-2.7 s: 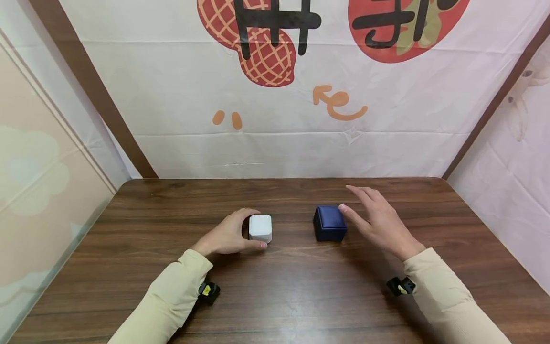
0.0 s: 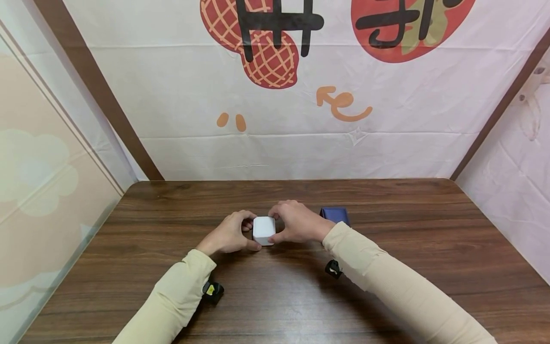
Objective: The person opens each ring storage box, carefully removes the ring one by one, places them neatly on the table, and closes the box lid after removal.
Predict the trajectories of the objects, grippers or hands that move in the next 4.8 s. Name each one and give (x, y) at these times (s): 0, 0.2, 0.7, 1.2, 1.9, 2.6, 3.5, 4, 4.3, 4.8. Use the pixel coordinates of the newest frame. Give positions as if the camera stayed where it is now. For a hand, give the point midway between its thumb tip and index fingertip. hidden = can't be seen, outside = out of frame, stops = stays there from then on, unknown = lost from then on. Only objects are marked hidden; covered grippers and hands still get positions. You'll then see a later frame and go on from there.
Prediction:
right hand: (258, 230) (258, 230) (257, 227) (257, 223) (257, 212) (263, 213) (257, 229) stops

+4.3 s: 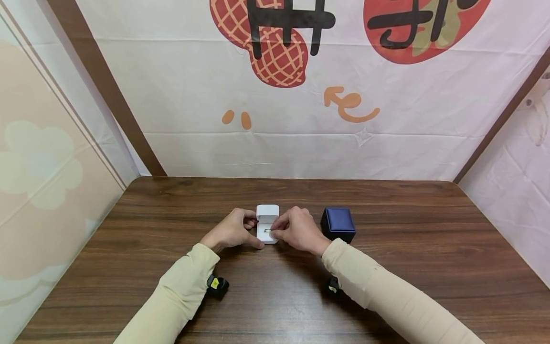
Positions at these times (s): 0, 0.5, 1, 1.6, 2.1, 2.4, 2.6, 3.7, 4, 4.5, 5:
thin metal ring: (267, 231) (268, 229) (268, 229) (267, 251) (263, 268) stops
right hand: (259, 232) (259, 230) (260, 230) (260, 252) (256, 268) (256, 269) (256, 269) (266, 215) (263, 213) stops

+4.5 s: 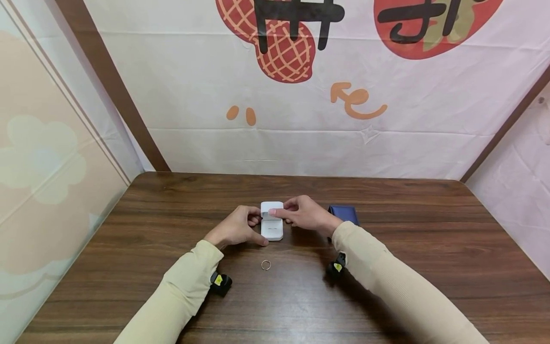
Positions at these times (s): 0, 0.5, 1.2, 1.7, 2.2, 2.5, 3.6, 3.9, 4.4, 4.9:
white ring box: (272, 222) (272, 222) (272, 225) (273, 227) (274, 227) (275, 228) (283, 226) stops
left hand: (256, 231) (256, 231) (257, 234) (257, 232) (257, 230) (257, 230) (270, 216) (289, 211) (311, 217) (318, 217)
right hand: (265, 211) (263, 212) (264, 217) (264, 222) (264, 226) (265, 226) (319, 208) (339, 211) (344, 223) (340, 228)

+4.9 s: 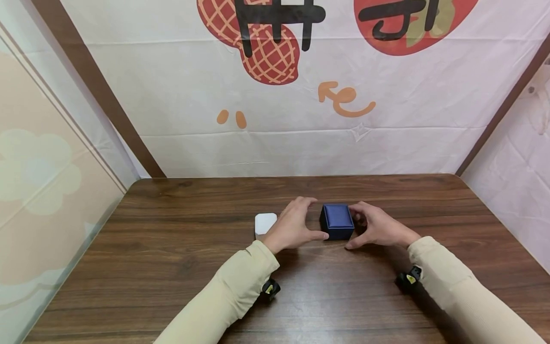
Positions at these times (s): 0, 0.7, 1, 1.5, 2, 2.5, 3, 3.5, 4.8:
left hand: (311, 217) (318, 217) (319, 216) (318, 209) (320, 209) (319, 205) (318, 202) (312, 205) (323, 225)

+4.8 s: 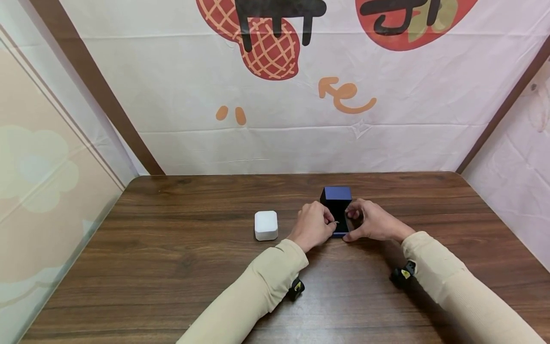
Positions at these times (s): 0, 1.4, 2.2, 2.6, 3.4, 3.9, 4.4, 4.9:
gold ring: (337, 223) (338, 219) (340, 252) (338, 258) (342, 261) stops
left hand: (323, 222) (326, 220) (325, 251) (324, 257) (316, 217) (308, 199) (316, 198) (319, 198)

